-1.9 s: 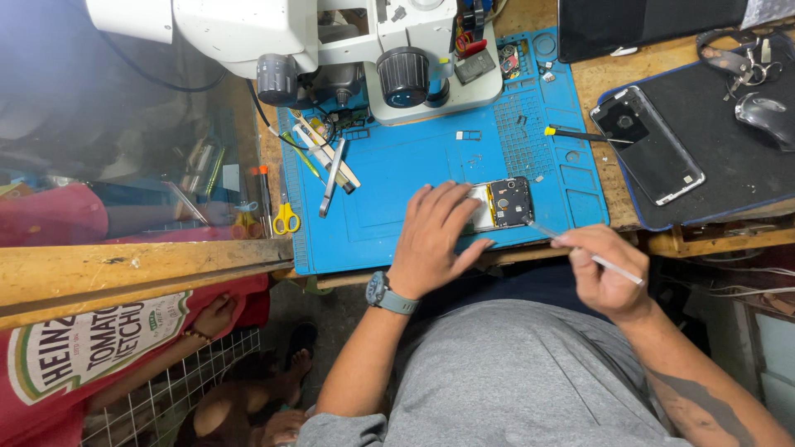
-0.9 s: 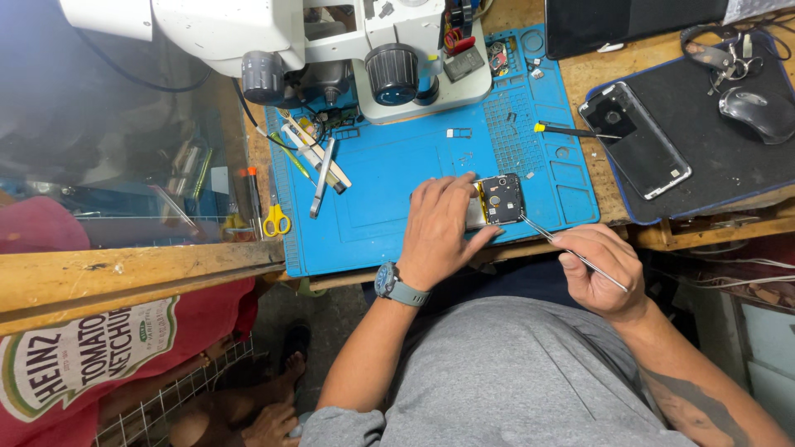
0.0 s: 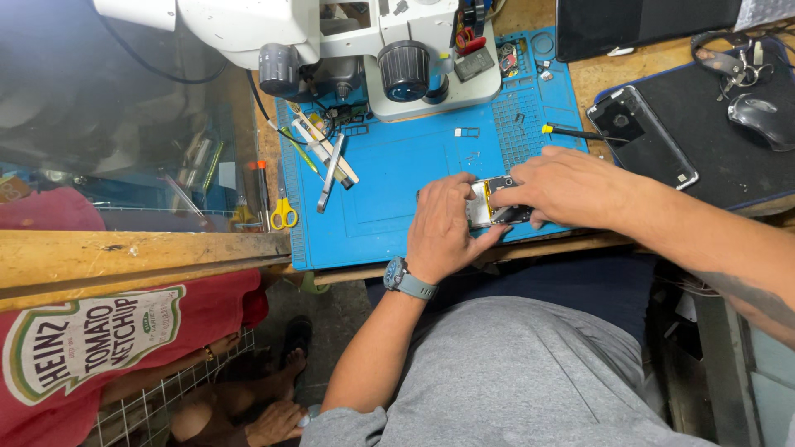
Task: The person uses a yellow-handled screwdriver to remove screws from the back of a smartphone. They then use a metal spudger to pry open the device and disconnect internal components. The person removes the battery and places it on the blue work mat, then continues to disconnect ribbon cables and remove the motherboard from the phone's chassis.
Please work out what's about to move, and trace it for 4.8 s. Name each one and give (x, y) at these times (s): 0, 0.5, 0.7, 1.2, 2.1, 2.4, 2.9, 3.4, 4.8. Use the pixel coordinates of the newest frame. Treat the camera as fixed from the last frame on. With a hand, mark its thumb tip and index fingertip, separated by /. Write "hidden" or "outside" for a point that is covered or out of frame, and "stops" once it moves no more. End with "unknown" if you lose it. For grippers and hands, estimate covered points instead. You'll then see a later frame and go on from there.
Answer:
left hand: (505, 224)/(471, 192) (504, 224)/(469, 186) (504, 224)/(467, 188) (504, 228)/(475, 181) (504, 228)/(501, 179) (503, 228)/(500, 181) (394, 328)/(364, 317) (276, 337)/(263, 298) (442, 299)/(431, 278)
right hand: (534, 227)/(496, 206) (506, 208)/(501, 209) (516, 216)/(494, 210) (521, 217)/(492, 209) (531, 234)/(514, 167) (522, 229)/(513, 174) stops

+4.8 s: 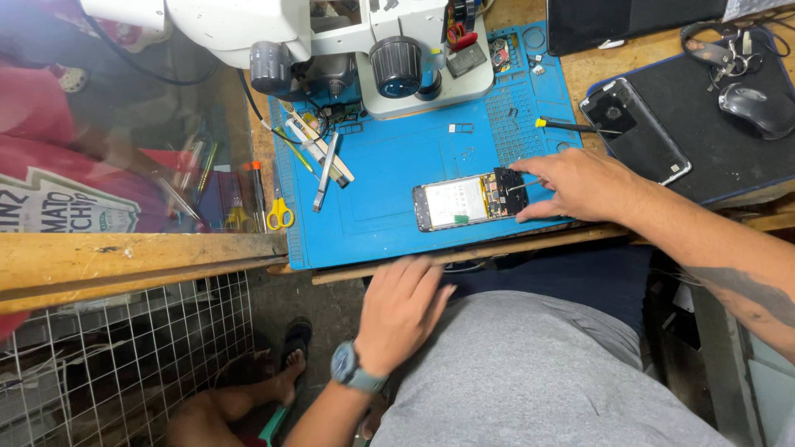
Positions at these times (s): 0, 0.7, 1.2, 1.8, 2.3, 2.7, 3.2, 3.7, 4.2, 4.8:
metal tweezers: (525, 185) (519, 183) (484, 160) (582, 159) (614, 157) (597, 168) (549, 171) (554, 156) (552, 195) (543, 215)
black motherboard cover plate: (511, 190) (511, 184) (477, 158) (478, 138) stops
left hand: (444, 294)/(433, 274) (494, 234)/(471, 169) (477, 187)/(461, 141) (485, 289)/(506, 264) (544, 422)/(568, 429) (467, 228)/(441, 159) (456, 226)/(425, 167) (455, 226)/(424, 182) (461, 229)/(432, 182) (460, 231)/(439, 175)
right hand: (519, 222)/(514, 167) (522, 213)/(514, 157) (496, 188)/(480, 133) (576, 160)/(564, 142) (595, 162)/(593, 155) (598, 178)/(611, 150) (545, 173)/(542, 160) (546, 156)/(552, 138) (559, 199)/(562, 188) (544, 219)/(548, 209)

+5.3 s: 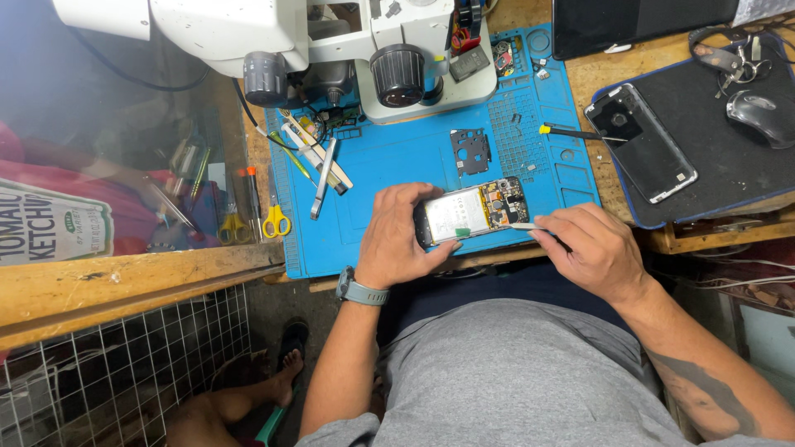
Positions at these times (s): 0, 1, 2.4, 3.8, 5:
opened smartphone chassis: (471, 212) (471, 212) (471, 211) (467, 210) (480, 199)
metal tweezers: (537, 226) (536, 227) (538, 229) (584, 173) (617, 180)
silver phone battery: (457, 215) (457, 214) (457, 213) (454, 215) (487, 213)
left hand: (452, 243)/(430, 186) (452, 242)/(428, 185) (452, 241)/(427, 184) (454, 244)/(423, 212) (469, 218)/(478, 207)
right hand: (536, 232)/(542, 222) (535, 233)/(542, 228) (540, 234)/(548, 231) (586, 180)/(588, 165) (516, 224)/(532, 178)

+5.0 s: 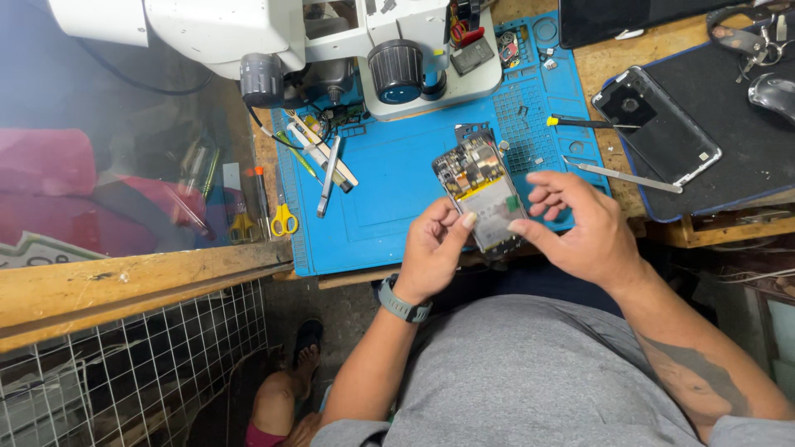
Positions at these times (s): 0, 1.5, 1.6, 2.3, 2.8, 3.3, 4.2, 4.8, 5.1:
opened smartphone chassis: (481, 199) (464, 184) (464, 185) (467, 187) (462, 188) (462, 187) (468, 189) (458, 177) (457, 180)
silver phone battery: (488, 212) (467, 203) (467, 203) (468, 204) (465, 206) (464, 206) (473, 209) (473, 218) (475, 225)
left hand: (470, 218)/(479, 207) (435, 189)/(473, 169) (433, 187)/(474, 169) (434, 191)/(480, 175) (431, 194)/(477, 173) (429, 191)/(479, 176) (439, 200)/(481, 186) (434, 204)/(483, 186) (434, 210)/(476, 183)
right hand: (517, 223)/(532, 176) (478, 205)/(496, 190) (486, 200)/(496, 192) (485, 208)/(497, 189) (488, 206)/(497, 207) (489, 203)/(495, 186) (497, 208)/(492, 162) (500, 220)/(487, 201) (477, 235)/(483, 218)

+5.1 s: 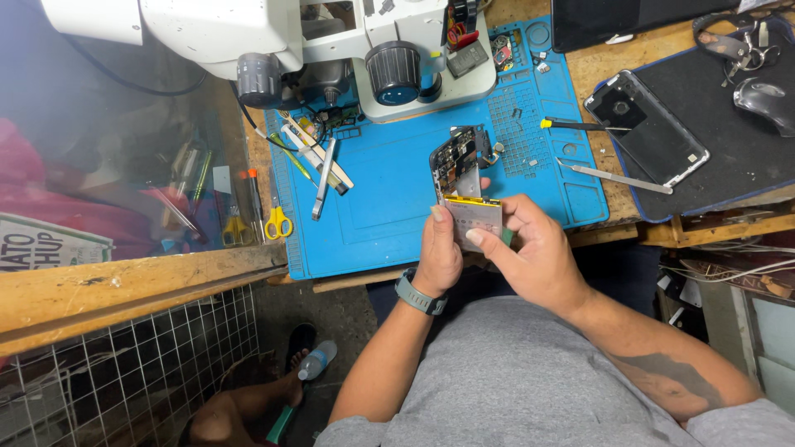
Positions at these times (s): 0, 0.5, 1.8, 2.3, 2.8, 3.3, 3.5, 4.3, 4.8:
opened smartphone chassis: (458, 180) (450, 178) (444, 183) (437, 182) (423, 183) (419, 177) (422, 175) (439, 185) (490, 213)
silver phone battery: (476, 225) (481, 225) (512, 212) (561, 192) (531, 138) (522, 120) (532, 109) (578, 127) (583, 108)
left hand: (435, 209)/(477, 183) (423, 197)/(474, 177) (408, 186)/(464, 164) (398, 183)/(454, 157) (380, 186)/(438, 152) (390, 181)/(432, 148) (393, 179)/(432, 146) (465, 208)/(433, 176) (486, 236)/(486, 177)
right hand: (477, 234)/(483, 218) (483, 234)/(487, 218) (520, 209)/(504, 182) (576, 181)/(554, 170) (565, 105)/(481, 125) (562, 81)/(497, 100) (579, 69)/(513, 86) (648, 95)/(564, 107) (679, 80)/(575, 83)

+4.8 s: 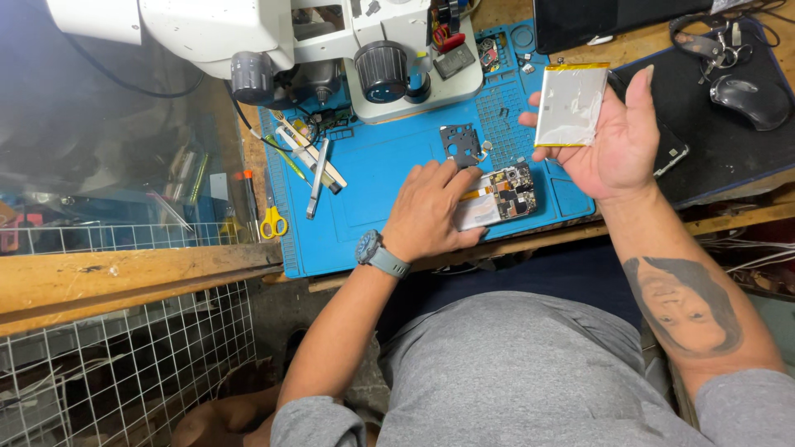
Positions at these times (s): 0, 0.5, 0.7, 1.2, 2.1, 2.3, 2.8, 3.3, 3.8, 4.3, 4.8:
opened smartphone chassis: (482, 200) (467, 213) (467, 213) (467, 213) (467, 213) (467, 213) (467, 213) (472, 210) (474, 212) (465, 212) (467, 212)
metal tweezers: (606, 170) (606, 170) (606, 170) (606, 170) (606, 170) (606, 170) (606, 170) (575, 177) (535, 196) (480, 196) (480, 185)
silver phone battery: (570, 106) (524, 118) (470, 154) (396, 175) (373, 158) (379, 164) stops
left hand: (480, 232)/(478, 173) (485, 234)/(472, 166) (440, 173)/(438, 150) (381, 179)/(382, 182) (371, 177)/(362, 163) (382, 181)/(382, 165) (446, 233)/(428, 183) (469, 237)/(461, 191) (479, 238)/(463, 190) (474, 237)/(446, 186) (476, 238)/(444, 185)
right hand: (660, 77)/(562, 82) (592, 85)/(510, 92) (530, 106)/(458, 129) (430, 203)/(411, 173) (467, 214)/(471, 221) (454, 307)/(454, 296) (495, 238)/(498, 222) (588, 181)/(596, 178) (530, 203)/(538, 185) (500, 200)/(505, 191) (496, 196)/(509, 188)

